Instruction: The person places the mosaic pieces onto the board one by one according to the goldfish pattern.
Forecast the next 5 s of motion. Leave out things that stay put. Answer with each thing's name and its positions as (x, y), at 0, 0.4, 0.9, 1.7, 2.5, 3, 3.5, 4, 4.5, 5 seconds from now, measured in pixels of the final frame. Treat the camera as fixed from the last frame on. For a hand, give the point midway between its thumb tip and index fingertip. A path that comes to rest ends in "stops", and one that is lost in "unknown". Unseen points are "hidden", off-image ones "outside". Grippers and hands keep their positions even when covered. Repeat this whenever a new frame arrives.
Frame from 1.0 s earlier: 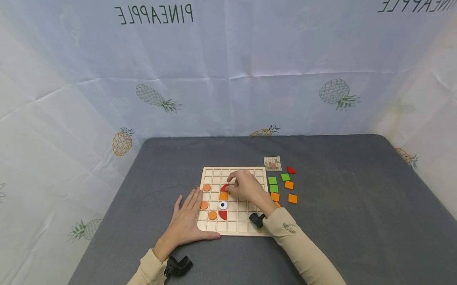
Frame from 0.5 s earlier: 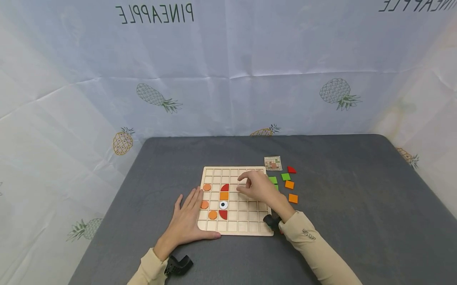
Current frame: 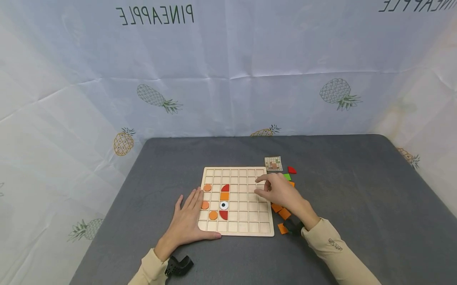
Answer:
orange square tile: (276, 207) (276, 207) (277, 208) (277, 206) (278, 204) (268, 196) (250, 189) (238, 192) (235, 197) (234, 197)
right hand: (255, 189) (266, 193) (274, 207) (278, 213) (276, 209) (265, 201) (249, 192) (237, 196) (233, 200) (232, 201)

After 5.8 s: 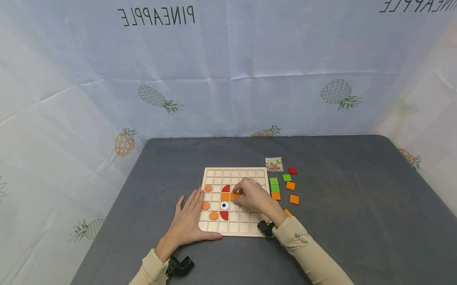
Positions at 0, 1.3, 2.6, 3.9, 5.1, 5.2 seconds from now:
orange square tile: (276, 196) (275, 195) (275, 197) (257, 194) (243, 196) (243, 196)
right hand: (233, 201) (269, 199) (274, 202) (254, 198) (242, 200) (242, 200)

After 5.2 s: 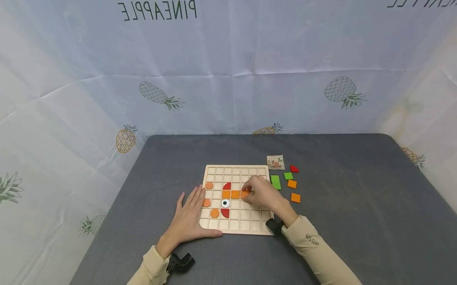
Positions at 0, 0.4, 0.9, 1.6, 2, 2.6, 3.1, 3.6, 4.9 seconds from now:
right hand: (243, 198) (243, 198) (243, 199) (243, 199) (247, 196) (271, 191) (287, 188) (291, 187) (287, 188)

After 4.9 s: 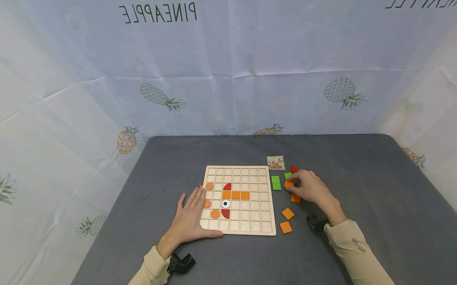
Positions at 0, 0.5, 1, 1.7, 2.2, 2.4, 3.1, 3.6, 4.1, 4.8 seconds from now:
orange square tile: (289, 184) (275, 184) (256, 188) (238, 198) (237, 203) stops
right hand: (288, 188) (273, 188) (254, 193) (236, 203) (234, 207) (233, 208) (233, 209) (233, 208) (246, 202) (278, 199)

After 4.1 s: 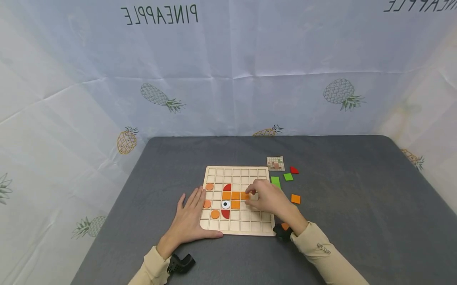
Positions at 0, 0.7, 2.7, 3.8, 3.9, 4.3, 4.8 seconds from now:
orange square tile: (296, 199) hidden (287, 193) (253, 199) (251, 200) (247, 204) (245, 205)
right hand: (246, 202) (278, 200) (283, 197) (250, 205) (248, 206) (243, 209) (242, 210)

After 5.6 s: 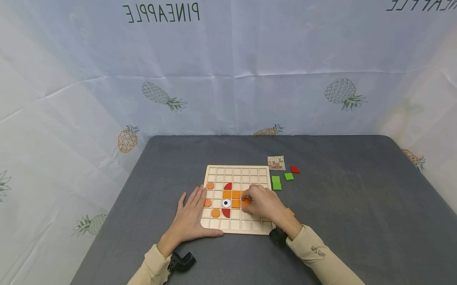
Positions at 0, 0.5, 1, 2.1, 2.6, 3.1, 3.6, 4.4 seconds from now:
orange square tile: (291, 211) (291, 211) (291, 211) (291, 211) (291, 211) (288, 212) (285, 211) (282, 207)
right hand: (243, 209) (243, 210) (243, 210) (270, 203) (284, 210) (286, 217) (283, 219) (279, 213)

